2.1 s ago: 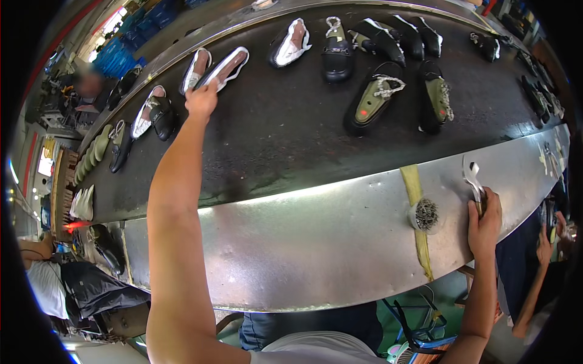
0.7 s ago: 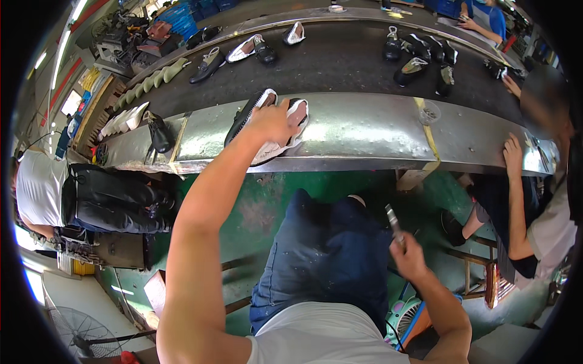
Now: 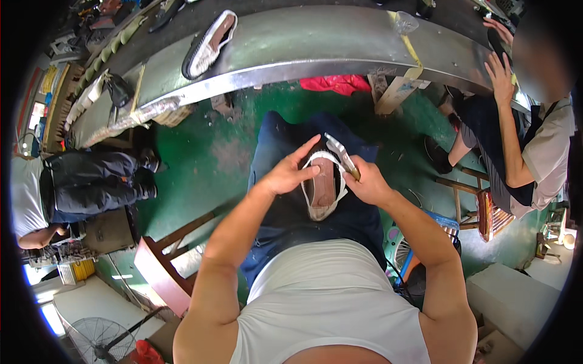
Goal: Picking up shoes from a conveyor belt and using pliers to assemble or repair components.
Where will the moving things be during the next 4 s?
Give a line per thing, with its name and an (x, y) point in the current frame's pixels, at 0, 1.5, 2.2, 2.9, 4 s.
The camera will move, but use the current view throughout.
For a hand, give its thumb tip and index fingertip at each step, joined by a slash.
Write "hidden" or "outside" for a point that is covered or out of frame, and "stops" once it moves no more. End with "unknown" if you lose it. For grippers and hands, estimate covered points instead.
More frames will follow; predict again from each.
black loafer with white lining: (322, 185) (315, 182) (334, 193) (330, 204) (327, 153)
metal lasting pliers: (343, 157) (322, 167) (350, 228) stops
left hand: (320, 169)/(321, 138) (301, 154)/(297, 139) (336, 207)/(335, 169) (322, 162)/(332, 182) (328, 177)/(319, 142)
right hand: (345, 178)/(345, 161) (329, 172)/(335, 168) (343, 175)/(327, 185) (343, 189)/(341, 206) (324, 174)/(332, 140)

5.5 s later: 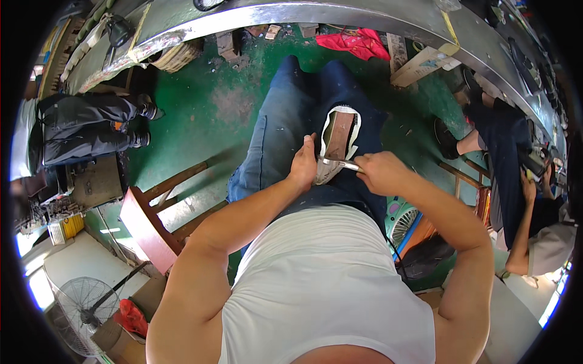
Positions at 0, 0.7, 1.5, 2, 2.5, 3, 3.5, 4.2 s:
black loafer with white lining: (337, 143) (346, 139) (346, 137) (339, 144) (339, 139) (330, 118) (337, 145) (335, 141)
metal lasting pliers: (344, 165) (359, 151) (368, 135) (348, 158) (337, 171) (385, 155) (360, 161) (348, 152)
left hand: (308, 135)/(315, 135) (329, 149)/(326, 128) (337, 161)/(351, 139) (325, 163)/(314, 134) (324, 179)/(320, 132) (347, 95)/(334, 73) (325, 142)/(321, 142) (325, 134)/(320, 121)
right hand: (362, 176)/(363, 169) (373, 160)/(370, 147) (368, 147)/(376, 149) (349, 170)/(358, 171) (345, 182)/(355, 178) (381, 171)/(375, 166) (365, 183)/(362, 170) (344, 173)/(350, 166)

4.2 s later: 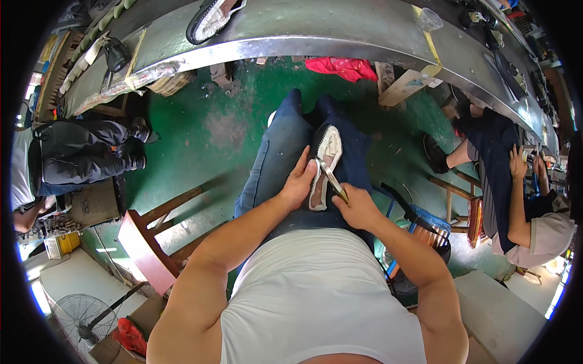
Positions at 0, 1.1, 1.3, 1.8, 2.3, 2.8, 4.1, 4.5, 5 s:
black loafer with white lining: (324, 167) (329, 170) (327, 170) (323, 172) (328, 171) (319, 168) outside outside hidden
black loafer with white lining: (213, 19) (213, 19) (213, 19) (213, 19) (213, 19) (213, 19) hidden (211, 26) (315, 170)
metal lasting pliers: (333, 181) (339, 155) (341, 155) (343, 172) (339, 163) (349, 162) (355, 162) (354, 165) (348, 131)
left hand: (314, 161)/(309, 147) (325, 167)/(308, 147) (326, 169)/(308, 149) (321, 188)/(308, 156) (321, 190)/(310, 155) (318, 146)/(318, 147) outside outside (318, 162)/(318, 122)
right hand: (333, 197)/(339, 190) (345, 167)/(351, 173) (346, 173)/(354, 173) (347, 185)/(358, 185) (342, 175)/(351, 179) (354, 174)/(354, 185) (363, 162)/(348, 178) (361, 166)/(348, 181) (333, 160)/(346, 138)

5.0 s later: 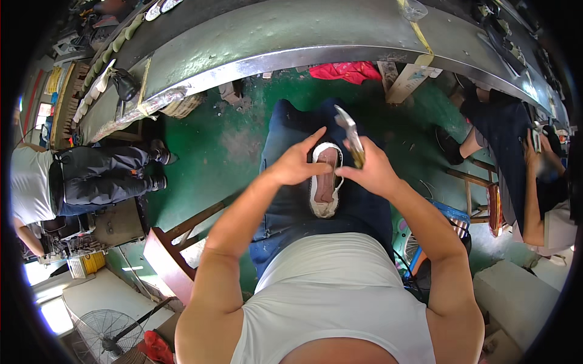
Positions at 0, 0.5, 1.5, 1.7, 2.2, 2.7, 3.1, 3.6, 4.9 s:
black loafer with white lining: (325, 178) (330, 180) (333, 181) (331, 182) (327, 180) (322, 182) (322, 182) (302, 193) (309, 186)
metal lasting pliers: (353, 137) (342, 115) (348, 171) (352, 172) (349, 169) (343, 168) (347, 181) (324, 164) (345, 130)
left hand: (328, 170)/(324, 131) (323, 169)/(341, 138) (339, 174)/(336, 134) (337, 176)/(333, 135) (330, 151)/(328, 135) (320, 154)/(322, 136) (320, 150)/(316, 135) (314, 218)/(294, 176) (327, 214)/(310, 175)
right hand: (341, 167)/(352, 145) (343, 141)/(350, 132) (355, 187)/(361, 184) (351, 190)/(355, 193) (347, 182)/(344, 186) (344, 185)/(349, 187) (357, 202)/(359, 195) (312, 186)/(309, 166) (333, 140)/(338, 139)

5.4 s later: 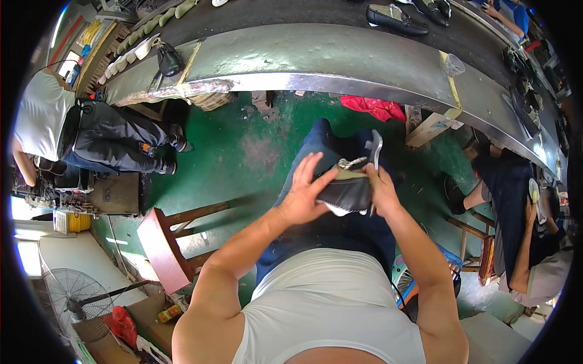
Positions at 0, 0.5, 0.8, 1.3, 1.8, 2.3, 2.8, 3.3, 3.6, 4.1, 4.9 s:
black loafer with white lining: (345, 189) (356, 190) (353, 193) (355, 193) (359, 194) (357, 197) (361, 189) (359, 185) (355, 192) (355, 193) (356, 200)
metal lasting pliers: (374, 162) (383, 182) (378, 184) (390, 213) (360, 213) (364, 210) (371, 195) (377, 179) (373, 185) (352, 214) (400, 204)
left hand: (335, 208)/(338, 171) (358, 179)/(345, 177) (344, 178)/(337, 184) (348, 207)/(348, 182) (355, 219)/(347, 188) (342, 189)/(353, 188) (344, 189)/(346, 178) (356, 202)/(364, 178) (341, 201)/(334, 185) (344, 215)/(337, 184) (360, 190)/(354, 166)
right hand: (369, 164)/(362, 167) (363, 193)/(372, 190) (370, 200)/(375, 191) (386, 224)/(383, 216) (377, 227)/(377, 221) (378, 225)/(380, 216) (381, 211)/(384, 201) (377, 193)/(384, 195) (376, 196)/(382, 200) (359, 219)/(367, 217) (396, 217)/(391, 216)

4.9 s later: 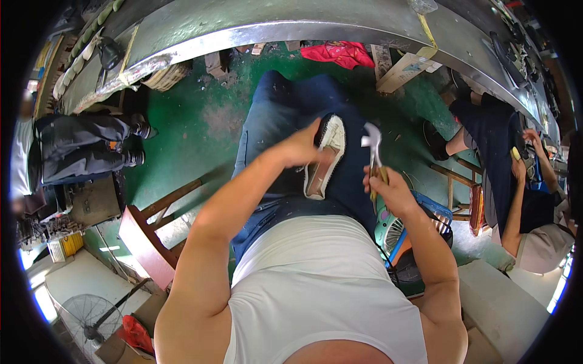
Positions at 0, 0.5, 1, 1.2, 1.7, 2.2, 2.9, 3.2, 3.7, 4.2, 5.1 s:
metal lasting pliers: (375, 157) (343, 160) (350, 154) (335, 155) (341, 162) (345, 125) (350, 146) (336, 174) (344, 190) (354, 173) (362, 167)
left hand: (327, 146)/(318, 119) (316, 147)/(314, 143) (315, 136)/(317, 137) (306, 136)/(317, 133) (321, 137)/(316, 130) (324, 136)/(308, 133) (328, 141)/(307, 138) (327, 140)/(304, 137) (330, 159)/(309, 134) (323, 180)/(298, 140) (334, 153)/(328, 135)
right hand: (372, 173)/(367, 172) (347, 180)/(345, 178) (358, 174)/(365, 175) (341, 172)/(348, 171) (342, 174)/(338, 179) (351, 142)/(355, 153) (357, 167)/(362, 169) (357, 189)/(357, 175) (362, 200)/(368, 195) (359, 194)/(367, 194) (367, 188)/(370, 188)

